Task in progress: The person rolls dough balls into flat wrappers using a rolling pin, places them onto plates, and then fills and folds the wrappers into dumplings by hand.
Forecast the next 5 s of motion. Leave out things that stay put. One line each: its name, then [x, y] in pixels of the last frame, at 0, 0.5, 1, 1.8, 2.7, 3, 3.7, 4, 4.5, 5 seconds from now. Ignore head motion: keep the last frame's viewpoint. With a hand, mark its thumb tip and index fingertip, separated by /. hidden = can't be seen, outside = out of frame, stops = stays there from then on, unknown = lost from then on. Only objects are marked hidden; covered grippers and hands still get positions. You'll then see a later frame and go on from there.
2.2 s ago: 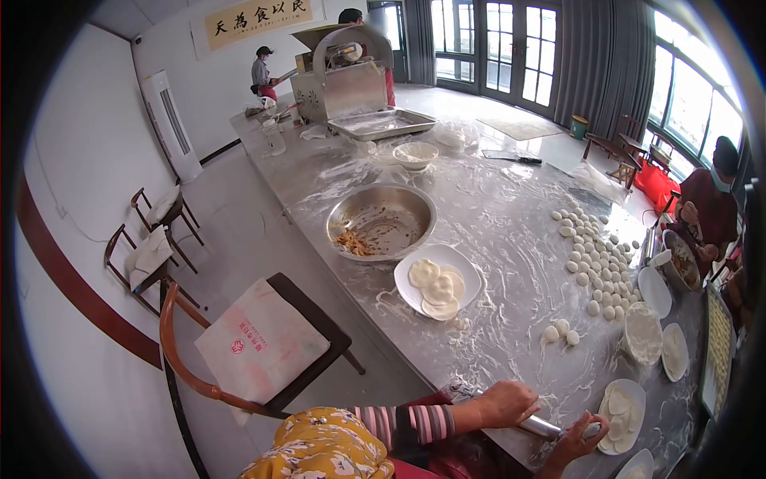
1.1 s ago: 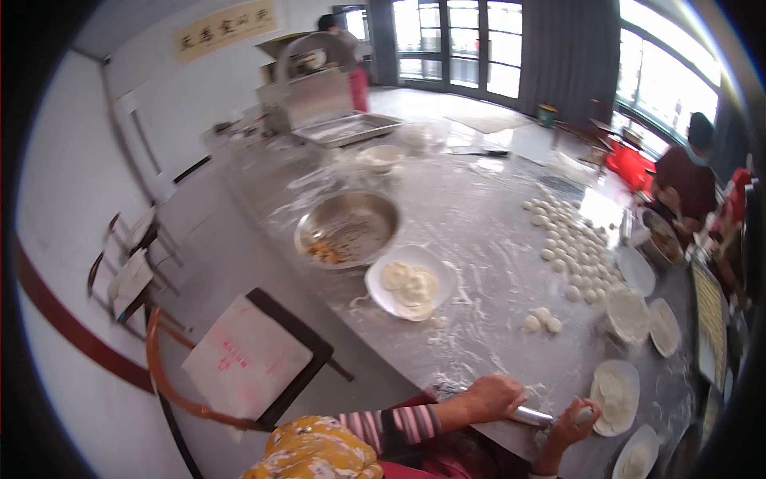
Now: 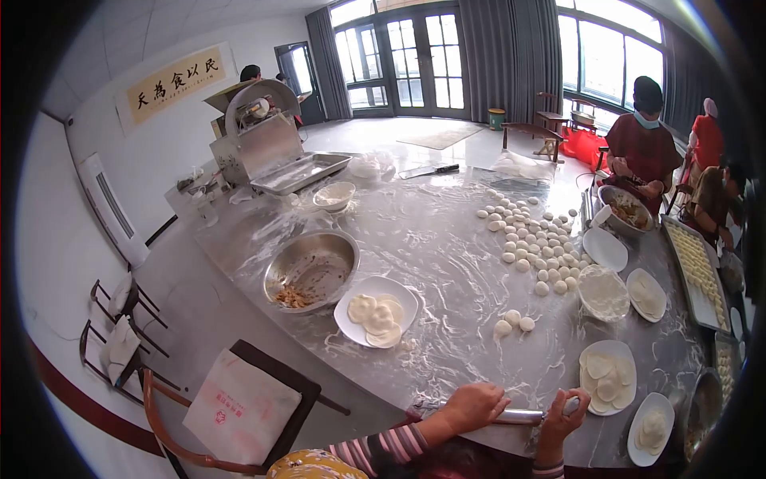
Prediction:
steel rolling pin with handles: [494, 416] [495, 415] [496, 414] [497, 415] [501, 415] [500, 410] [492, 412] [492, 412] [511, 415] [505, 415]
left hand: [508, 401]/[493, 401] [507, 399]/[494, 400] [505, 400]/[494, 397] [415, 312]/[413, 313] [416, 308]/[416, 307] [420, 311]/[422, 311] [411, 324]/[403, 294] [402, 322]/[387, 295] [509, 407]/[495, 403] [508, 397]/[491, 398]

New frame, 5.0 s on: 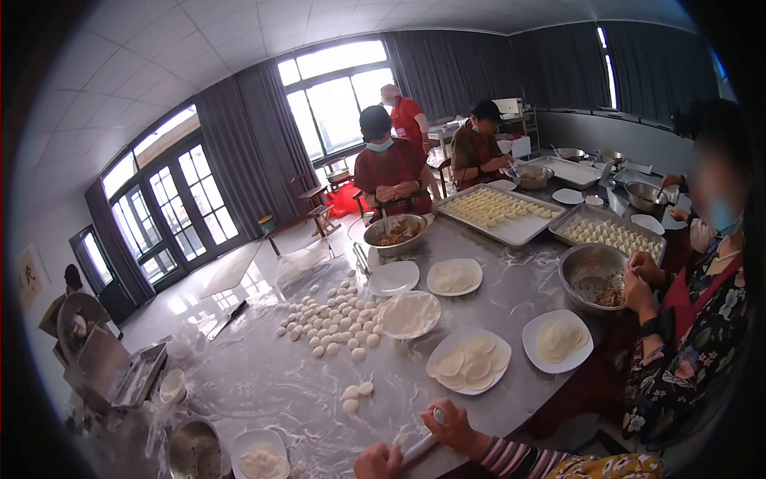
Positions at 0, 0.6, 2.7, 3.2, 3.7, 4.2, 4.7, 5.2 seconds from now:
left hand: [396, 445]/[387, 455] [396, 445]/[387, 455] [395, 445]/[386, 455] [385, 444]/[374, 446] [335, 454]/[303, 448] [333, 454]/[303, 448] [371, 447]/[369, 444] [400, 449]/[391, 456]

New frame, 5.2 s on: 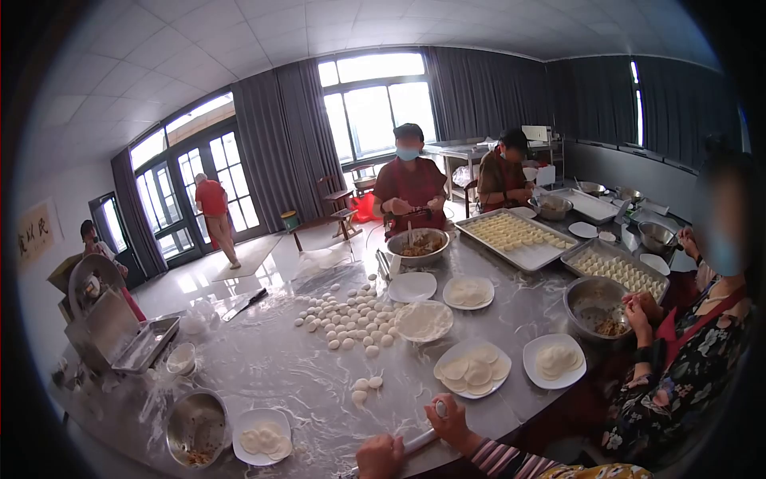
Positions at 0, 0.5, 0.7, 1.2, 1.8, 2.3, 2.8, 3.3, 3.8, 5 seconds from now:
left hand: [401, 439]/[391, 446] [418, 450]/[398, 445] [421, 454]/[400, 444] [412, 457]/[393, 447] stops

